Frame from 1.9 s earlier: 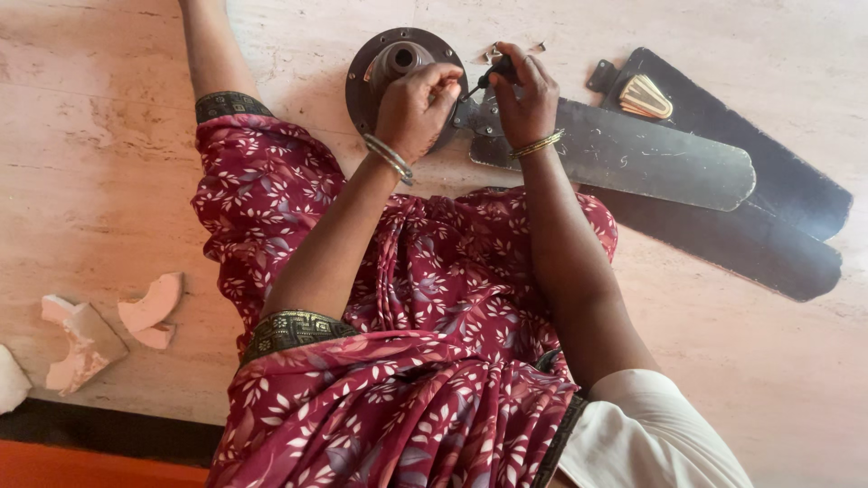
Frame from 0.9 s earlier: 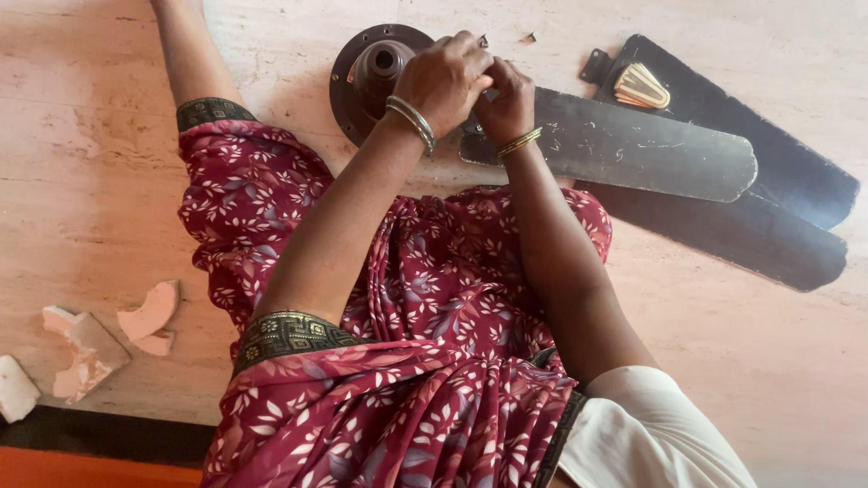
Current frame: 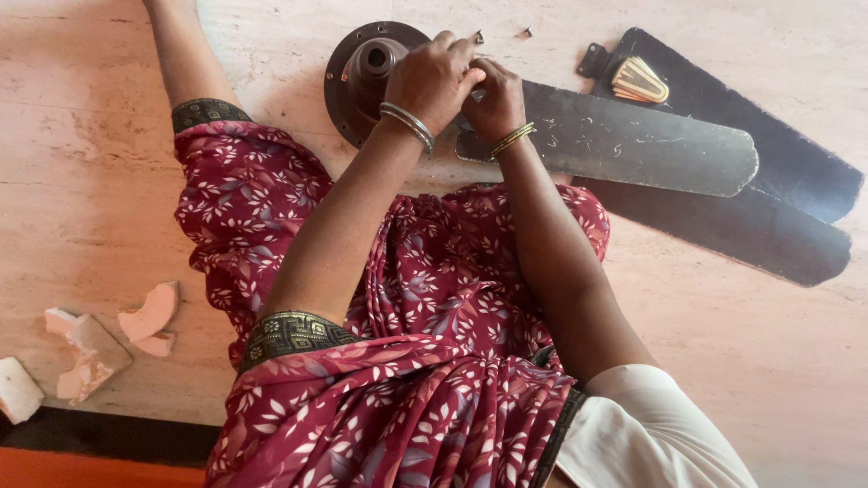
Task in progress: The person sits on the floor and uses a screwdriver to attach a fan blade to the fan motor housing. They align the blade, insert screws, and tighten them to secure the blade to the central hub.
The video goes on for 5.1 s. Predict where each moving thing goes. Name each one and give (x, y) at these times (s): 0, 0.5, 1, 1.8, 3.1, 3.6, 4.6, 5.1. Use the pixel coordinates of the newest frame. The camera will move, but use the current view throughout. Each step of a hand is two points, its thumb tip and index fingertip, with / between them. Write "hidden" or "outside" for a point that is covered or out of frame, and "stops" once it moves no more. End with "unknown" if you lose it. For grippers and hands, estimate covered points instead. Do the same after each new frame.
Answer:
left hand: (481, 74)/(468, 56) (482, 77)/(482, 50) (457, 78)/(457, 59) (480, 80)/(478, 47) (475, 72)/(465, 48) (470, 74)/(466, 55) stops

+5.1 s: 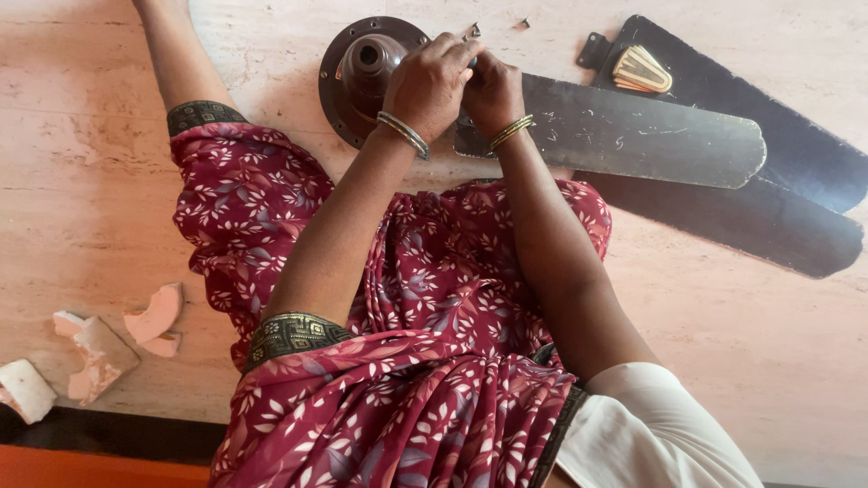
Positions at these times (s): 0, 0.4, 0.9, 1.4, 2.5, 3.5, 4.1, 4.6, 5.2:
dark-handled screwdriver: (471, 65) (471, 65) (463, 60) (460, 62) (448, 63) (441, 58) (362, 87) (358, 88) (389, 82)
left hand: (469, 71)/(478, 44) (468, 69)/(477, 42) (472, 66)/(459, 44) (465, 66)/(463, 42) (467, 63)/(446, 52) (437, 31)/(431, 21) (339, 69)/(326, 54) (340, 73)/(327, 56) (382, 65)/(369, 49)
right hand: (458, 72)/(464, 64) (457, 73)/(466, 69) (454, 74)/(467, 76) (450, 76)/(461, 73) (449, 79)/(454, 65) (466, 65)/(465, 51) (446, 86)/(453, 80) (442, 82)/(447, 75) (481, 64)/(474, 48)

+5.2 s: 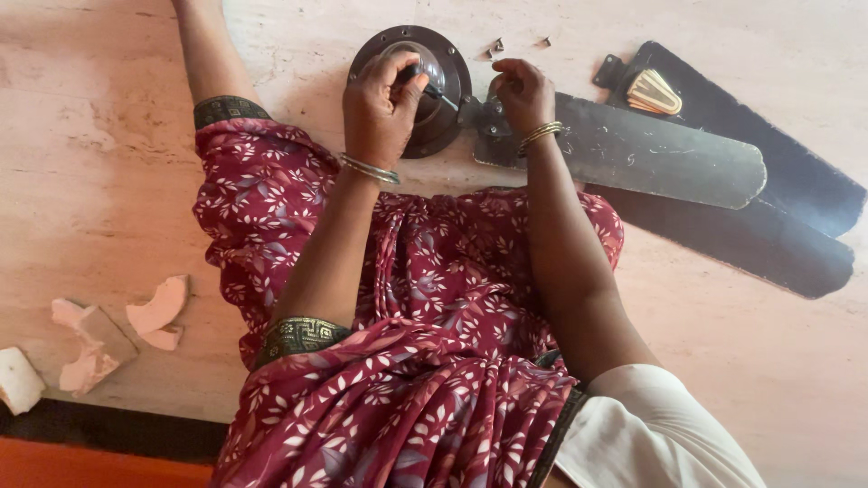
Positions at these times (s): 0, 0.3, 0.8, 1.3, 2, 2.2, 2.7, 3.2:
dark-handled screwdriver: (429, 89) (470, 80) (478, 84) hidden hidden hidden hidden hidden
left hand: (423, 73)/(413, 57) (472, 70)/(467, 51) (491, 74)/(491, 51) (480, 69)/(501, 51) (480, 68)/(502, 53) (480, 66)/(502, 52) (476, 66)/(501, 50) (478, 65)/(486, 51)
right hand: (502, 82)/(495, 68) (493, 92)/(482, 75) (480, 87)/(483, 87) (476, 91)/(481, 83) (478, 90)/(480, 84) (479, 94)/(481, 87) (487, 91)/(484, 83) (486, 93)/(481, 83)

